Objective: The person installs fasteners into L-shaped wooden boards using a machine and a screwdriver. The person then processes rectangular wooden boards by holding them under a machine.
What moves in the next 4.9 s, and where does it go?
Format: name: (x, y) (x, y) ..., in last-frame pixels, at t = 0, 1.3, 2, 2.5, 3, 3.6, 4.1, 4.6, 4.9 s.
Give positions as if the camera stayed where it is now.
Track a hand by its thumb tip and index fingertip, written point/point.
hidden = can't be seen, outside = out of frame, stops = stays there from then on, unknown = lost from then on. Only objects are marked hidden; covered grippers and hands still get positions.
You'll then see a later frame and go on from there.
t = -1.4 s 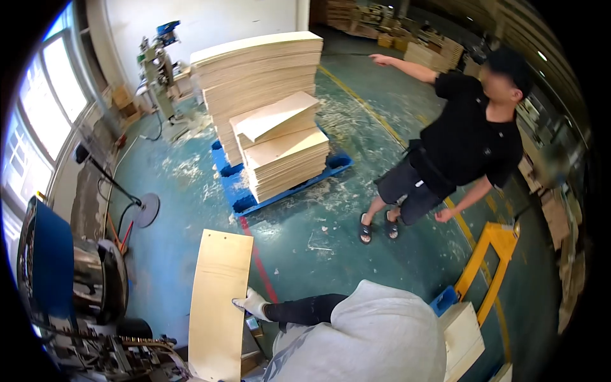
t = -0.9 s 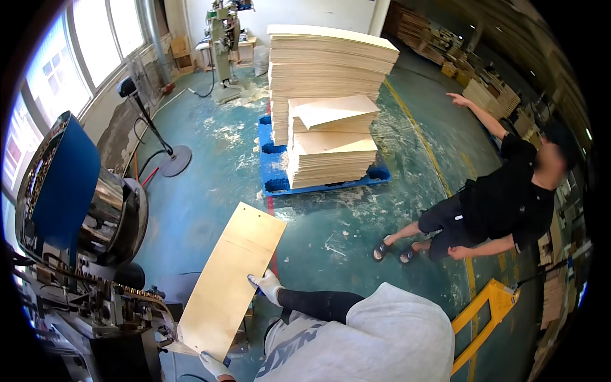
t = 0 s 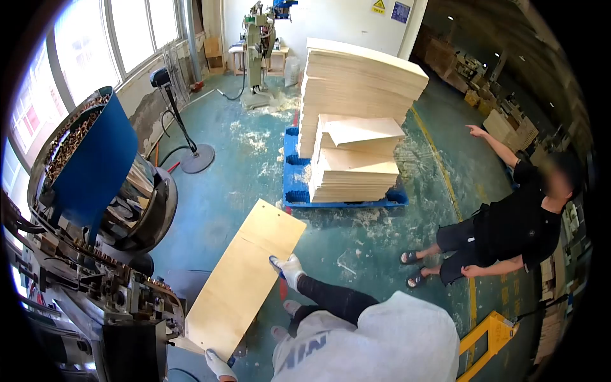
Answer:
curved rectangular plywood board with holes: (243, 279) (222, 280) (221, 285) (221, 290) (272, 296) (332, 354) (329, 331) (324, 331) (321, 335)
left hand: (209, 350)/(211, 348) (217, 351)/(223, 349) (216, 350)/(220, 348) (212, 354)/(218, 353) (299, 345)/(297, 340) (362, 355)/(362, 354) (382, 338)/(377, 343) (381, 345)/(376, 350) (371, 350)/(371, 352)
right hand: (271, 256)/(276, 254) (251, 237)/(251, 239) (253, 234)/(255, 237) (254, 235)/(254, 237) (268, 238)/(269, 244) (308, 311)/(302, 306) (278, 314)/(267, 309) (259, 315)/(252, 308) (264, 317)/(256, 314)

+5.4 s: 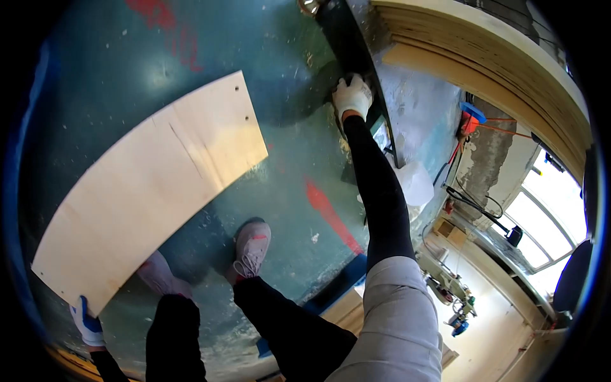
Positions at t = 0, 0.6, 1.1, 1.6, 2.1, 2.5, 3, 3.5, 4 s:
curved rectangular plywood board with holes: (148, 186) outside hidden (558, 321) (556, 310) (555, 312) (555, 312) (562, 312) (545, 302)
right hand: (340, 80)/(350, 78) (445, 314)/(439, 306) outside/(513, 376) (533, 337)/(534, 327) (532, 328)/(531, 321) (529, 327)/(529, 319) (529, 326)/(529, 317) (532, 328)/(531, 317) (531, 336)/(530, 325)

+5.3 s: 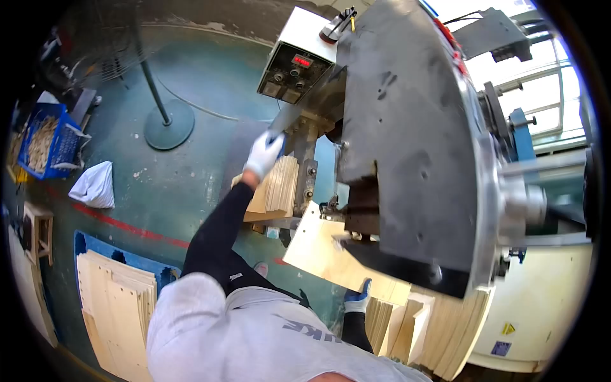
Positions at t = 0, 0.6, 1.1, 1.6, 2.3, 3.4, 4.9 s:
curved rectangular plywood board with holes: (346, 258) (355, 255) (354, 256) (355, 257) (361, 254) (362, 249) (350, 265)
left hand: (282, 138)/(282, 141) (289, 249)/(288, 250) (289, 248)/(288, 246) (290, 257)/(290, 258) (295, 255)/(297, 244) (303, 249)/(300, 246) (314, 209)/(317, 206)
right hand: (371, 281)/(366, 275) (368, 272)/(365, 266) (364, 271)/(361, 265) (366, 274)/(362, 268) (369, 269)/(365, 265) (372, 263)/(368, 258) (375, 289)/(366, 274)

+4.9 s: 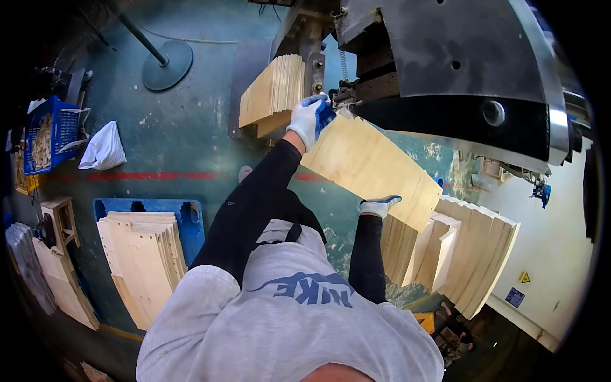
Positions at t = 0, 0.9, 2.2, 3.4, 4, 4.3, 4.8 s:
curved rectangular plywood board with holes: (372, 170) (369, 163) (381, 148) (383, 144) stops
left hand: (323, 97)/(326, 95) (297, 128)/(292, 128) (308, 128)/(307, 132) (306, 128)/(303, 137) (304, 129)/(302, 136) (309, 131)/(307, 136) (302, 128)/(300, 126)
right hand: (401, 197)/(391, 181) (401, 193)/(391, 179) (401, 172)/(395, 164) (400, 163)/(395, 158) stops

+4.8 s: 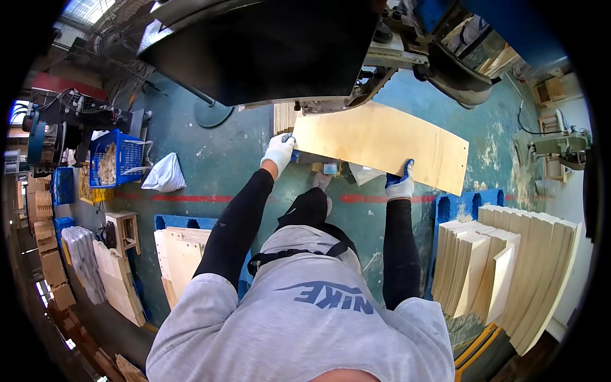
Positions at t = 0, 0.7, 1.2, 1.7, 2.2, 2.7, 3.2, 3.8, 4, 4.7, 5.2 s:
curved rectangular plywood board with holes: (382, 139) (381, 141) (378, 141) (378, 141) (380, 140) (380, 140) (388, 173) (329, 213) (308, 203) (256, 169) (236, 172)
left hand: (293, 139)/(294, 139) (293, 139)/(294, 138) (293, 138)/(294, 132) (293, 138)/(296, 132) (293, 136)/(296, 130) (292, 138)/(294, 131) (282, 131)/(288, 123) (245, 148)/(251, 144) (224, 138)/(235, 140) (173, 156)/(183, 156) (159, 194)/(168, 196)
right hand: (413, 161)/(408, 156) (412, 162)/(407, 157) (412, 164)/(407, 159) (411, 162)/(407, 158) (412, 161)/(407, 157) (411, 161)/(405, 155) (404, 202)/(403, 199) (358, 270)/(360, 256) (381, 281)/(384, 264) (353, 201)/(348, 196) (317, 161)/(320, 160)

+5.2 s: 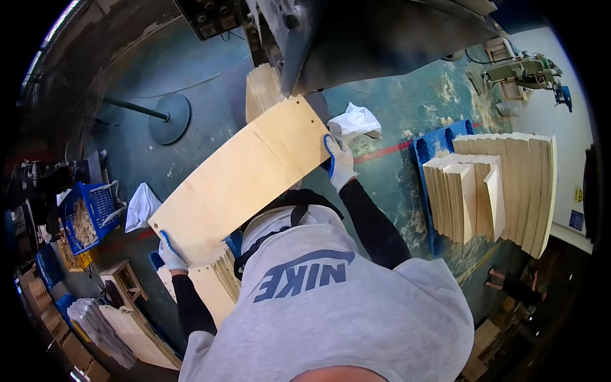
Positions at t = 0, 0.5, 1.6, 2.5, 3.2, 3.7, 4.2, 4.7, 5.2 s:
curved rectangular plywood board with holes: (243, 175) (237, 165) (228, 148) (222, 144) (236, 158) (249, 154) (263, 157) (250, 164) (235, 162)
left hand: (161, 232)/(170, 230) (159, 213)/(163, 212) (150, 202)/(152, 200) (147, 191)/(148, 190) (169, 223)/(171, 221) (238, 178)/(235, 172) (245, 170)/(246, 168) (196, 236)/(192, 236) (176, 226)/(171, 224)
right hand: (328, 138)/(327, 137) (323, 134)/(324, 135) (304, 126)/(305, 125) (298, 124)/(299, 128) (304, 130)/(307, 133) (405, 158)/(403, 150) (426, 178)/(424, 167) (322, 154)/(322, 158) (288, 143)/(295, 149)

